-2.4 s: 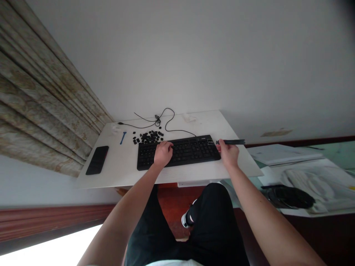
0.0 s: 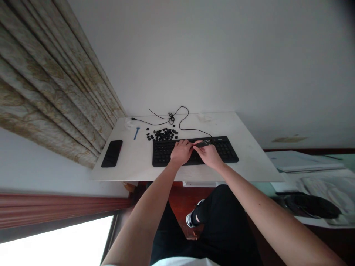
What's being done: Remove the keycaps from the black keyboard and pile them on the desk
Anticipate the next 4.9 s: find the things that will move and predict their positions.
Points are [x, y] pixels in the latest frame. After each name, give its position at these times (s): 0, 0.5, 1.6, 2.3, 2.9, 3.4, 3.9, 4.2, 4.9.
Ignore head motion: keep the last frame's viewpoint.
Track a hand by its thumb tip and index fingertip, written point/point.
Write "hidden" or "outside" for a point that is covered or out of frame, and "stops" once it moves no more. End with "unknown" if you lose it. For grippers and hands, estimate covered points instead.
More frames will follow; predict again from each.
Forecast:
dark-handled keycap puller: [202, 144] [201, 152] hidden [251, 141] [246, 136] [207, 136] [202, 136] [203, 140] [205, 154]
black keycap: hidden hidden [187, 141] [180, 135] stops
left hand: [193, 149]/[192, 147] [192, 149]/[192, 147] [187, 142]/[189, 141] [192, 143]/[196, 141] [189, 148]/[197, 144] [188, 147]/[196, 142] [193, 148]/[196, 144] [198, 150]/[198, 144] [194, 150]/[198, 149]

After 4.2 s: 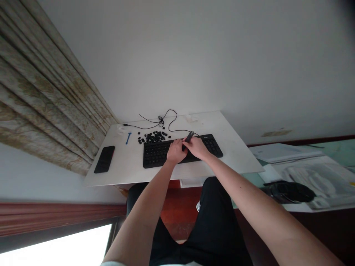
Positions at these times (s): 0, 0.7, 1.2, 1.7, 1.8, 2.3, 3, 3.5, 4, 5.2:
dark-handled keycap puller: [188, 139] [190, 152] [191, 152] [189, 134] [190, 133] [189, 134] [187, 132] [190, 135] [190, 138] [234, 138]
left hand: [185, 149]/[185, 144] [182, 150]/[186, 148] [181, 149]/[187, 148] [185, 149]/[187, 145] [185, 149]/[187, 144] [186, 149]/[186, 145] [186, 148]/[186, 145] [183, 149]/[186, 144] [184, 148]/[186, 147] [178, 141]/[180, 139]
right hand: [184, 143]/[182, 143] [185, 152]/[182, 148] [185, 151]/[183, 149] [184, 139]/[185, 141] [185, 138]/[185, 141] [185, 139]/[185, 142] [182, 139]/[184, 141] [185, 139]/[185, 141] [184, 142]/[184, 143] [223, 135]/[222, 138]

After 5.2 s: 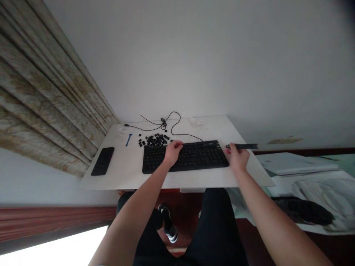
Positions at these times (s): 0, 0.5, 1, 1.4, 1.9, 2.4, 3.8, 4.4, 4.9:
dark-handled keycap puller: [241, 146] [239, 145] [241, 145] [225, 138] [198, 139] [198, 140] [199, 152] [208, 149] [239, 145]
black keycap: [181, 145] [169, 138] hidden hidden hidden hidden hidden hidden hidden
black keycap: hidden hidden hidden hidden hidden hidden hidden [187, 149] [179, 144]
left hand: [180, 146]/[182, 144] [167, 138]/[170, 138] [182, 151]/[187, 150] [183, 152]/[187, 150] [190, 154]/[190, 150] [186, 150]/[188, 151] [190, 153]/[190, 151] [187, 151]/[188, 150] [178, 144]/[181, 144]
right hand: [230, 142]/[228, 145] [228, 142]/[226, 146] [230, 142]/[229, 145] [214, 138]/[214, 142] [191, 144]/[194, 148] [191, 145]/[193, 149] [191, 154]/[190, 152] [199, 149]/[199, 148] [227, 142]/[226, 146]

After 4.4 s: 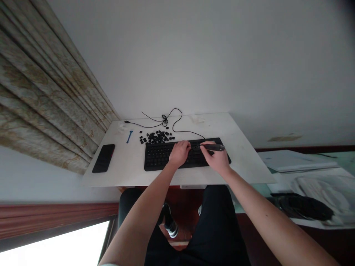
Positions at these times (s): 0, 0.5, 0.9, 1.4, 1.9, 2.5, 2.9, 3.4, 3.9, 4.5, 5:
dark-handled keycap puller: [211, 147] [242, 142] [242, 142] [242, 142] [239, 140] [209, 136] [205, 137] [204, 136] [205, 145] [204, 154] [204, 156]
black keycap: [189, 147] [181, 141] [170, 136] hidden hidden hidden hidden hidden hidden hidden hidden
left hand: [189, 148]/[190, 148] [180, 142]/[183, 141] [169, 138]/[170, 139] [191, 145]/[194, 143] [192, 150]/[196, 147] [196, 152]/[198, 147] [197, 150]/[196, 149] [197, 150]/[196, 149] [197, 150]/[197, 148] stops
right hand: [202, 147]/[201, 145] [230, 140]/[228, 144] [230, 140]/[228, 143] [231, 140]/[228, 144] [227, 137]/[226, 142] [201, 141]/[203, 146] [199, 142]/[200, 145] [197, 142]/[198, 144] [198, 148]/[197, 148] [198, 154]/[195, 151] [198, 156]/[196, 152]

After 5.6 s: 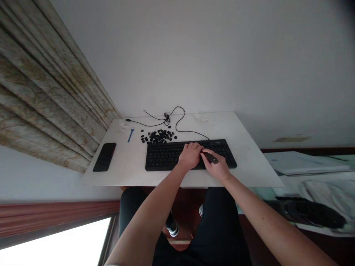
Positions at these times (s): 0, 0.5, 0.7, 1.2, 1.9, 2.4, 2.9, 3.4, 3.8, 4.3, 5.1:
dark-handled keycap puller: [210, 157] [206, 151] [208, 152] [254, 141] [259, 145] [257, 145] [258, 145] [236, 138] [219, 139] [214, 139] [213, 150]
black keycap: hidden hidden hidden [201, 147] [180, 137] [179, 136] hidden hidden hidden hidden hidden
left hand: [199, 154]/[202, 151] [199, 152]/[201, 151] [199, 152]/[201, 151] [201, 150]/[202, 147] [181, 140]/[182, 138] [180, 137]/[181, 136] [199, 149]/[206, 147] [200, 151]/[205, 143] [208, 153]/[208, 148] [204, 151]/[205, 149] [207, 154]/[206, 150]
right hand: [202, 154]/[200, 152] [200, 151]/[199, 151] [201, 150]/[200, 151] [237, 140]/[238, 143] [247, 141]/[245, 146] [246, 141]/[244, 146] [245, 141]/[245, 145] [225, 140]/[224, 141] [210, 143]/[211, 144] [207, 144]/[207, 145] [207, 152]/[205, 151]

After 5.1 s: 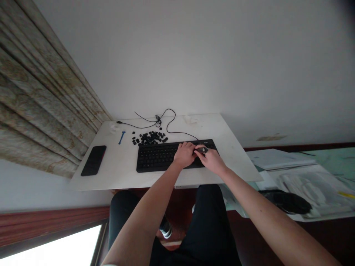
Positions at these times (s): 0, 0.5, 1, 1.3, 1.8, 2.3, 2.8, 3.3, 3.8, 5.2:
dark-handled keycap puller: [201, 150] [202, 154] [237, 137] [236, 143] [235, 144] [236, 143] [236, 143] [211, 138] [206, 137] [206, 138]
black keycap: hidden hidden [196, 148] [192, 144] [170, 136] hidden hidden hidden hidden hidden
left hand: [196, 153]/[196, 150] [196, 154]/[196, 151] [196, 150]/[198, 149] [192, 145]/[195, 143] [169, 137]/[171, 137] [185, 142]/[189, 141] [192, 152]/[196, 145] [196, 154]/[199, 146] [199, 151]/[197, 150] [200, 152]/[198, 149]
right hand: [196, 152]/[194, 151] [196, 152]/[194, 151] [225, 136]/[224, 139] [225, 140]/[224, 144] [226, 141]/[223, 144] [226, 141]/[224, 144] [226, 139]/[224, 144] [203, 142]/[204, 144] [199, 144]/[200, 145] [199, 144]/[199, 146]

